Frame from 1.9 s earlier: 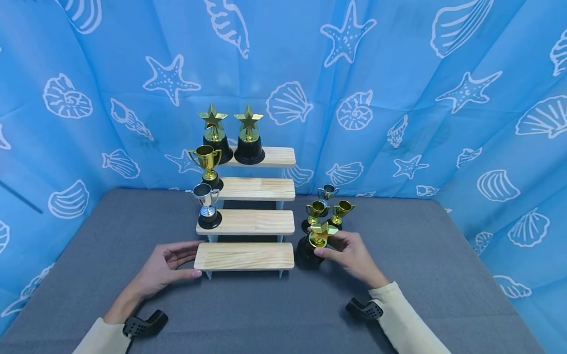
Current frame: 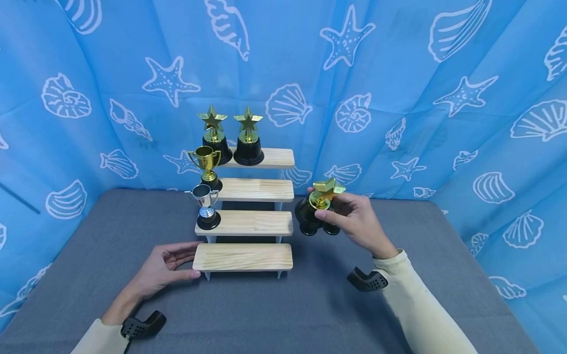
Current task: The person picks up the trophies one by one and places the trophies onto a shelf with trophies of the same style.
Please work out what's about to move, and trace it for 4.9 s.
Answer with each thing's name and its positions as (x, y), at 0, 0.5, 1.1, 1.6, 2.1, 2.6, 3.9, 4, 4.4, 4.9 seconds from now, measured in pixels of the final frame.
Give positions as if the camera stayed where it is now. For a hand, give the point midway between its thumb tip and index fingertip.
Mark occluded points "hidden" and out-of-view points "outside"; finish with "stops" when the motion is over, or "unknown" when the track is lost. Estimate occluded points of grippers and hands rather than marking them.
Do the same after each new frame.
gold star trophy with black base: (318, 204) (315, 191) (308, 178) (304, 168) (299, 156) (292, 149) (283, 147) (282, 146) stops
right hand: (319, 201) (316, 189) (309, 177) (306, 166) (301, 155) (294, 148) (285, 146) stops

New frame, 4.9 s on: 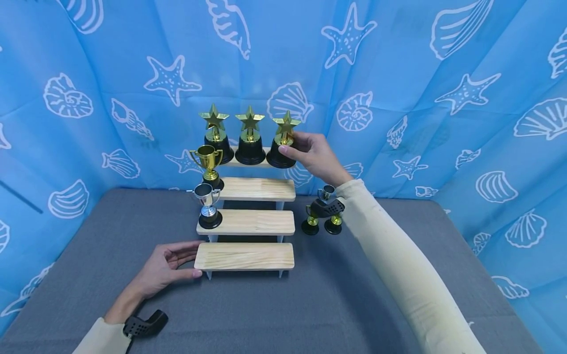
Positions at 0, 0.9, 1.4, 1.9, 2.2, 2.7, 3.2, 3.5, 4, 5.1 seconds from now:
right hand: (285, 141) (285, 142) (284, 141) (287, 140) (292, 140) (306, 146) (317, 163) (324, 176) (333, 191) (342, 195)

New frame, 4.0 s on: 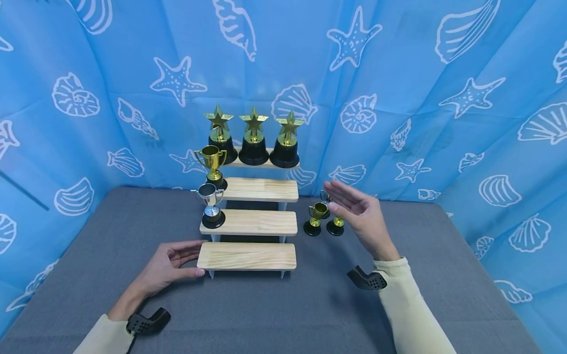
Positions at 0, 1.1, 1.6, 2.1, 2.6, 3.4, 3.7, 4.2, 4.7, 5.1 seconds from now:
right hand: (336, 192) (345, 197) (357, 194) (360, 197) (353, 204) (343, 218) stops

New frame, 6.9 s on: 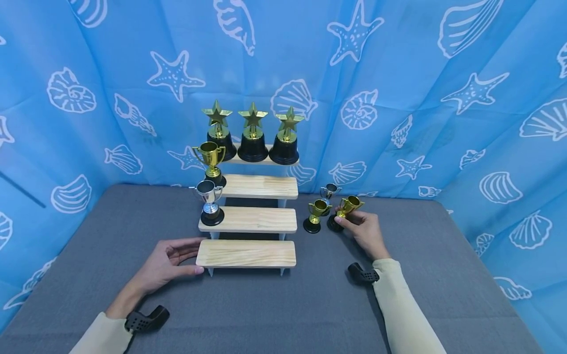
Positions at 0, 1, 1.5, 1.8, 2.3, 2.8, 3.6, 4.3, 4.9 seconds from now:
small gold cup trophy: (344, 212) (349, 204) (351, 201) (350, 200) (349, 199) (347, 200) (337, 203) (322, 210) (315, 214)
right hand: (342, 213) (346, 206) (347, 204) (347, 203) (345, 202) (342, 203) (332, 206) (319, 213) (311, 218)

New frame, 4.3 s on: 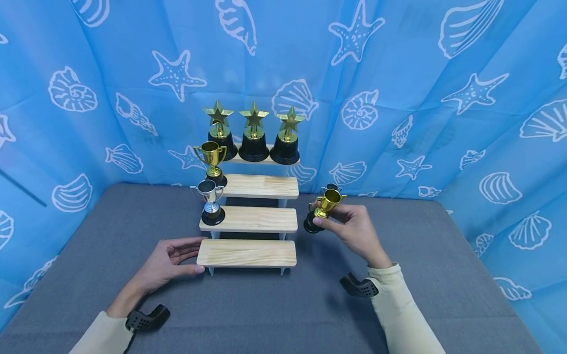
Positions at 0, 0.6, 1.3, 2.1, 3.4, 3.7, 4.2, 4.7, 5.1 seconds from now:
small gold cup trophy: (322, 209) (315, 213) (308, 217) (295, 212) (262, 175) (256, 173) (251, 173) stops
right hand: (319, 213) (311, 218) (305, 223) (291, 218) (258, 184) (254, 182) (249, 183) stops

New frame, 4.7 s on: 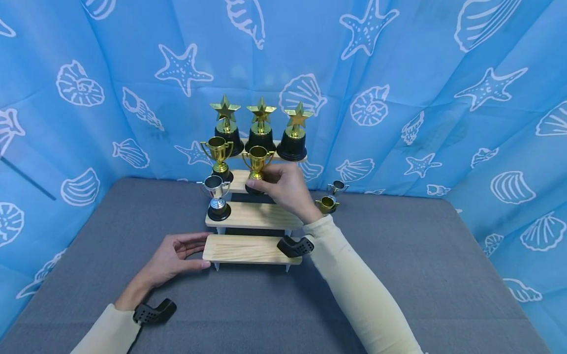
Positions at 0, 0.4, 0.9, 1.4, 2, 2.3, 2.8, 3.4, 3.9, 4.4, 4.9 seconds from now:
right hand: (255, 180) (254, 178) (254, 175) (254, 172) (254, 172) (254, 171) (255, 172) (256, 172) (256, 173) (263, 171) (274, 178)

